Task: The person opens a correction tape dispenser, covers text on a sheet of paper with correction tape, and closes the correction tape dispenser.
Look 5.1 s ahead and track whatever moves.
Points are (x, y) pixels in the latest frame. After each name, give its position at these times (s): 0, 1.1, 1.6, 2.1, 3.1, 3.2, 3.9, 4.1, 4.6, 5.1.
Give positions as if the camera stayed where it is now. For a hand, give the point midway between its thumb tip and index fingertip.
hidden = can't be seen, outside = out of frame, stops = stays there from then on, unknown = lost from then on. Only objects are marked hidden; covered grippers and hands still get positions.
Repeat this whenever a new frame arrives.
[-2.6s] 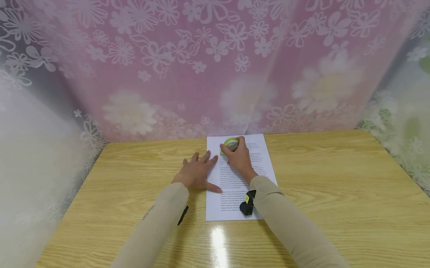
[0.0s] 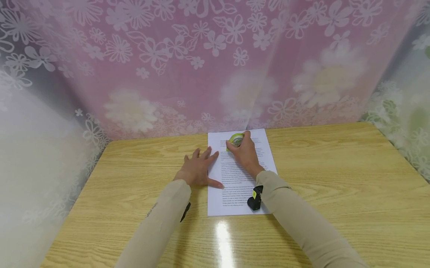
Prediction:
green correction tape dispenser: (236, 140) (244, 140) (247, 140) (250, 140) (254, 140) (256, 140) (259, 139) (260, 139) (263, 140) (267, 140)
right hand: (238, 139) (245, 139) (249, 139) (251, 139) (256, 138) (257, 138) (260, 137) (262, 137) (264, 137) (267, 137)

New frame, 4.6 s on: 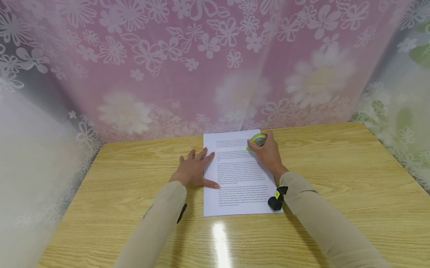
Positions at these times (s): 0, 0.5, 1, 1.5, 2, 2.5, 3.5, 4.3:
green correction tape dispenser: (258, 140) (261, 140) (265, 139) (267, 139) (269, 139) (271, 139) (274, 137) (230, 143)
right hand: (259, 137) (262, 137) (265, 137) (267, 137) (270, 136) (271, 137) (273, 135) (231, 140)

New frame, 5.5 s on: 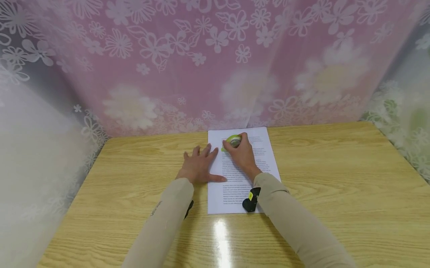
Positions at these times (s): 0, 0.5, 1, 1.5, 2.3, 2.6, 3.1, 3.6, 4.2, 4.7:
green correction tape dispenser: (233, 141) (234, 141) (236, 140) (238, 140) (245, 140) (248, 140) (252, 140) (257, 140) (261, 140) (264, 140)
right hand: (235, 139) (235, 139) (237, 139) (240, 139) (246, 139) (249, 139) (253, 139) (257, 138) (262, 138) (265, 138)

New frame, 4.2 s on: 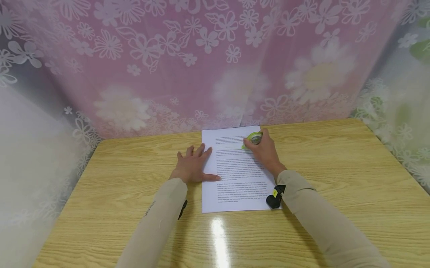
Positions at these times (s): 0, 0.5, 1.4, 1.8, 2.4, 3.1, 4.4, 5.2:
green correction tape dispenser: (253, 138) (256, 138) (263, 138) (266, 138) (269, 138) (271, 137) (271, 138) (276, 138)
right hand: (254, 136) (257, 137) (263, 137) (267, 136) (269, 136) (271, 136) (271, 135) (277, 132)

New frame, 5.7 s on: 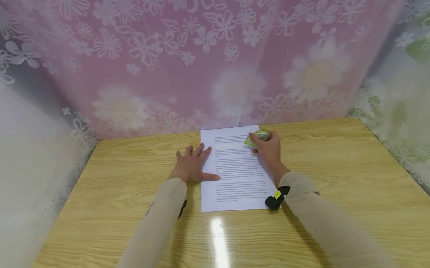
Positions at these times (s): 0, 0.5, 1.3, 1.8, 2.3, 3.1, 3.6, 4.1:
green correction tape dispenser: (259, 137) (228, 139) (226, 141) (226, 141) (226, 140) (227, 140) (230, 140) (233, 139)
right hand: (259, 133) (229, 136) (227, 138) (227, 139) (228, 138) (229, 138) (231, 139) (234, 139)

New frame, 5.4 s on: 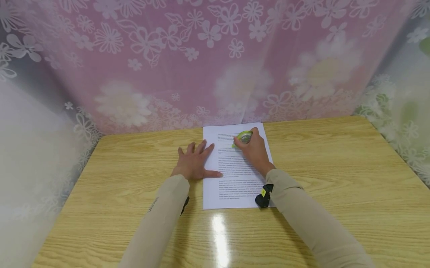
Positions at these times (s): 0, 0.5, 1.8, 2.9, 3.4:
green correction tape dispenser: (244, 137) (248, 138) (257, 137) (262, 136) (265, 137)
right hand: (245, 136) (248, 137) (258, 136) (262, 136) (265, 136)

